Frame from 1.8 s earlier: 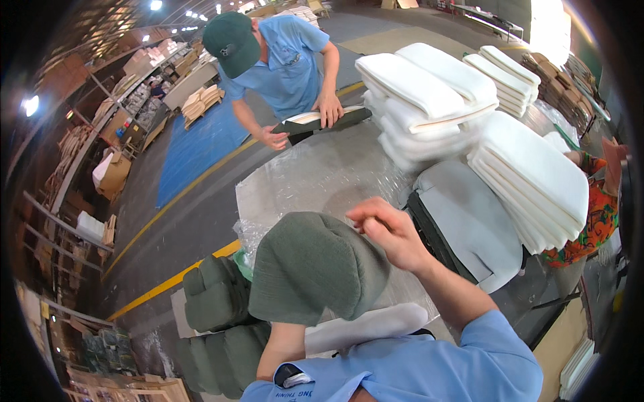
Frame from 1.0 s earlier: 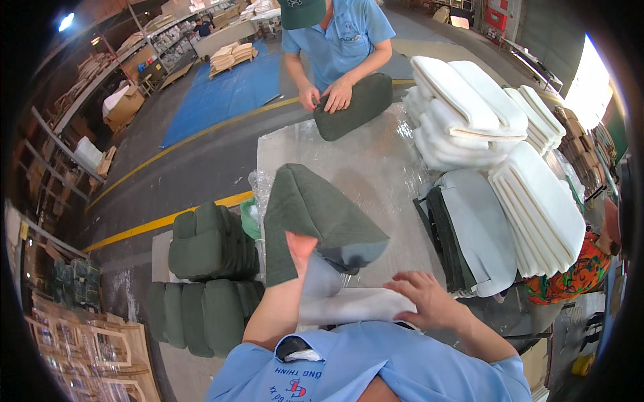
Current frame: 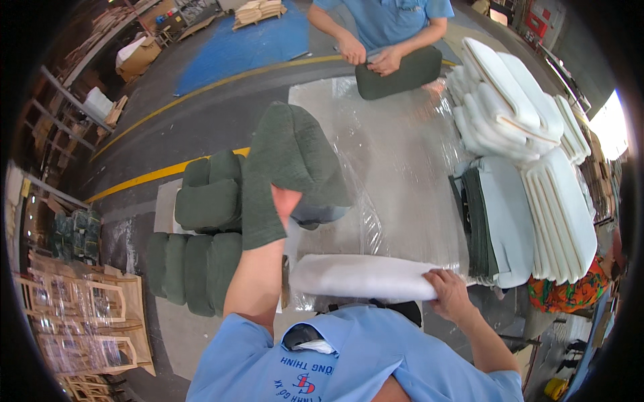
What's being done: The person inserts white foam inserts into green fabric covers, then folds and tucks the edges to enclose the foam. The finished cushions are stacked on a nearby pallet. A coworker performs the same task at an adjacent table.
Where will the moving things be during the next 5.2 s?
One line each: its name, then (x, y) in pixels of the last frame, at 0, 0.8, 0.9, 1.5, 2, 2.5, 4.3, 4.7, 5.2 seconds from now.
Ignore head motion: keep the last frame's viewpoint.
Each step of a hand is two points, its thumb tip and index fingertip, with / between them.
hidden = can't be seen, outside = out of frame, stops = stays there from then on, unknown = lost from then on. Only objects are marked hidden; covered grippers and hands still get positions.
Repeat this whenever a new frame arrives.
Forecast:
green fabric cushion cover: (292, 169) (324, 204) (326, 204) (371, 221) (375, 215) (382, 183) (396, 270) (367, 260) (348, 264)
white foam insert: (364, 276) (367, 281) (371, 279) (352, 262) stops
left hand: (258, 146)/(275, 127) (289, 180)/(318, 169) (292, 182)/(324, 172) (359, 238)/(371, 211) (313, 222)/(349, 202) (287, 191)/(342, 157) (328, 273)/(331, 260) (314, 279)/(326, 272) (305, 275)/(314, 272)
right hand: (432, 299)/(426, 277) (425, 308)/(421, 279) (426, 308)/(423, 275) (425, 193)/(419, 189) (429, 174)/(426, 177) (441, 197)/(438, 181) (332, 263)/(338, 266) (309, 260)/(313, 264) (297, 260)/(296, 264)

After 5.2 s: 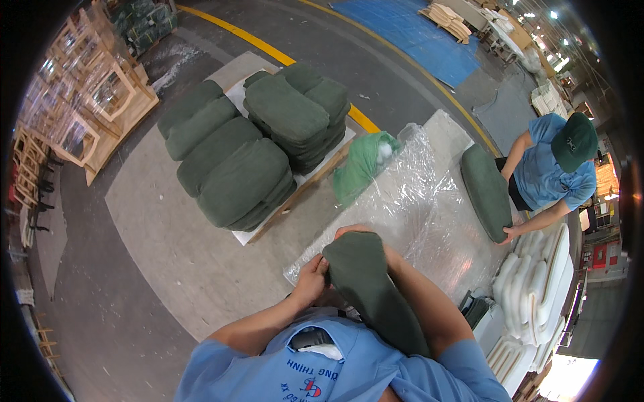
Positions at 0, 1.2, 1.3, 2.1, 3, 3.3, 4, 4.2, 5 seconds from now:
green fabric cushion cover: (372, 286) (382, 293) (382, 292) (334, 292) (362, 345) (363, 361) (370, 349) (376, 349) (376, 347)
left hand: (327, 257)/(335, 261) (331, 258)/(339, 246) (333, 257)/(342, 244) (300, 210)/(301, 202) (373, 362)/(386, 369) (360, 373)/(371, 376) (385, 351)/(393, 353) (391, 349)/(400, 352) (376, 366)/(382, 363)
right hand: (342, 244)/(336, 245) (413, 352)/(426, 341) (414, 348)/(427, 339) (379, 356)/(401, 346) (358, 339)/(349, 326) (357, 357)/(348, 354) (372, 363)/(370, 367) (378, 362)/(376, 368) (376, 374)/(375, 362)

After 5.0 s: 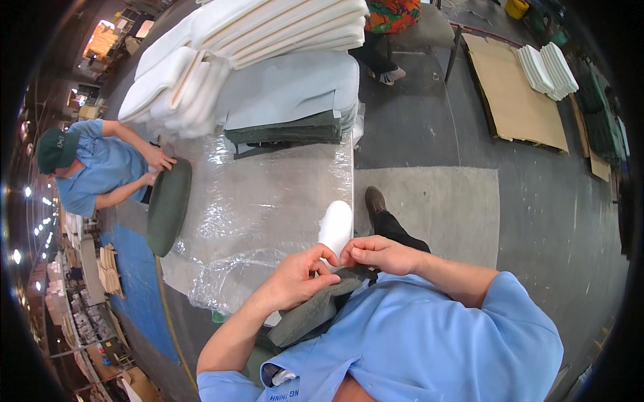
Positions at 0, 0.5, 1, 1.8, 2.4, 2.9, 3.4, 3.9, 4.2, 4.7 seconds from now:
green fabric cushion cover: (312, 312) (313, 309) (309, 307) (306, 308) (308, 282) (319, 249) (332, 264) (337, 270) (345, 270) (365, 269)
white foam insert: (335, 229) (335, 229) (335, 229) (335, 229) (338, 218) (338, 200) (352, 213) hidden hidden hidden
left hand: (336, 279)/(333, 267) (340, 276)/(340, 259) (350, 268)/(339, 267) (351, 275)/(333, 272) (342, 240)/(336, 229) (342, 208)/(340, 212) (350, 210)/(351, 219) (364, 206)/(355, 214) (367, 202)/(364, 210) (366, 203)/(364, 207)
right hand: (350, 255)/(341, 263) (353, 276)/(353, 274) (352, 281)/(347, 275) (352, 277)/(355, 274) (347, 248)/(348, 242) (348, 205)/(346, 213) (356, 218)/(357, 229) (365, 206)/(351, 215) (370, 202)/(355, 209) (372, 206)/(357, 218)

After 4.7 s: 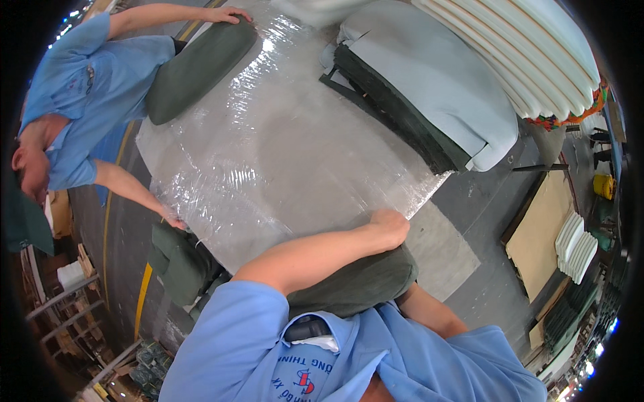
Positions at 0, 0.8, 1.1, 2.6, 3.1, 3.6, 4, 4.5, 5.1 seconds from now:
green fabric cushion cover: (352, 283) (333, 275) (330, 266) (310, 261) (336, 272) (334, 282) (340, 291) (339, 290) (332, 294)
white foam insert: hidden hidden hidden (379, 170) (380, 220) (377, 228) (375, 235) (379, 233) (318, 256)
left hand: (401, 234)/(395, 233) (330, 245)/(319, 239) (299, 243)/(291, 241) (328, 198)/(335, 194) (335, 237)/(331, 229) (355, 238)/(350, 243) (363, 247)/(354, 246) (370, 243)/(364, 242) (371, 266)/(364, 267)
right hand: (402, 239)/(381, 235) (395, 223)/(379, 222) (415, 219)/(404, 217) (318, 321)/(316, 286) (376, 296)/(373, 286) (373, 233)/(372, 227) (386, 258)/(387, 252) (386, 259)/(386, 255) (381, 254)/(371, 256)

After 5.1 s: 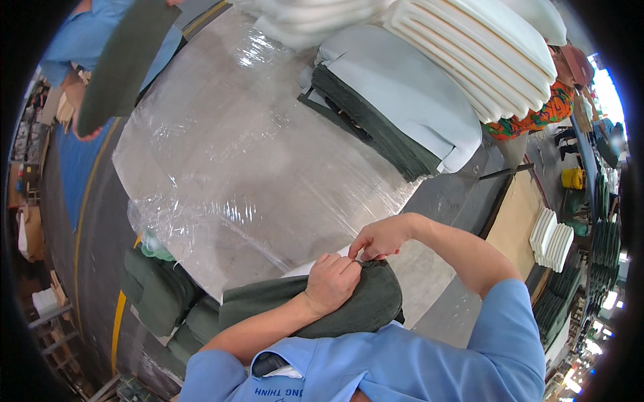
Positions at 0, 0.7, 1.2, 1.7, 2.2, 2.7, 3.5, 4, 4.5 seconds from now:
green fabric cushion cover: (322, 307) (326, 304) (329, 289) (319, 286) (345, 286) (349, 289) (346, 291) (332, 284) (345, 293)
white foam insert: (304, 269) (346, 252) (353, 242) (360, 234) (379, 232) (377, 239) (374, 245) (361, 237) (368, 244)
left hand: (358, 274)/(351, 275) (355, 265)/(345, 265) (346, 241)/(335, 238) (330, 251)/(325, 260) (356, 247)/(341, 249) (363, 248)/(357, 248) (362, 245)/(360, 242) (352, 240)/(350, 238) (358, 250)/(362, 246)
right hand: (366, 261)/(356, 265) (357, 258)/(355, 258) (355, 224)/(353, 219) (360, 259)/(359, 254) (403, 242)/(370, 242) (384, 251)/(361, 254) (370, 260)/(353, 260) (364, 248)/(357, 248) (374, 242)/(370, 243)

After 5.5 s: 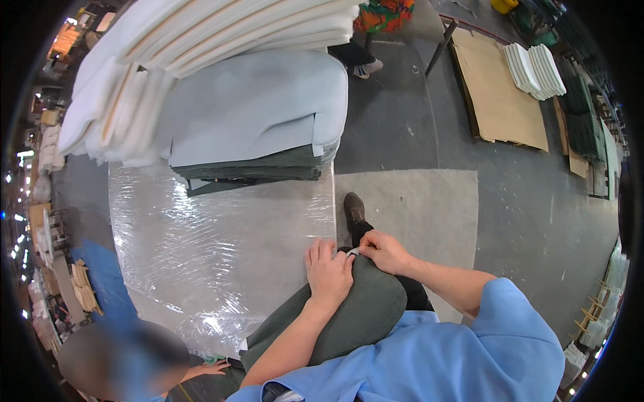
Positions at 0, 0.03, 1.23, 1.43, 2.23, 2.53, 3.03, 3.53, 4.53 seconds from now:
green fabric cushion cover: (340, 317) (341, 316) (337, 313) (336, 312) (328, 307) (318, 318) (316, 323) (302, 313) (291, 386)
left hand: (351, 258)/(342, 261) (352, 256)/(343, 259) (340, 260)/(336, 264) (342, 258)/(337, 261) (302, 308)/(307, 295) (247, 366)/(237, 360) (252, 347)/(261, 346) (233, 360)/(246, 335) outside/(269, 390)
right hand: (359, 249)/(363, 249) (360, 249)/(364, 249) (360, 255)/(355, 259) (361, 265)/(365, 254) (365, 233)/(354, 257) (355, 266)/(363, 258) (351, 256)/(360, 264) (349, 256)/(357, 265) (376, 312)/(368, 290)

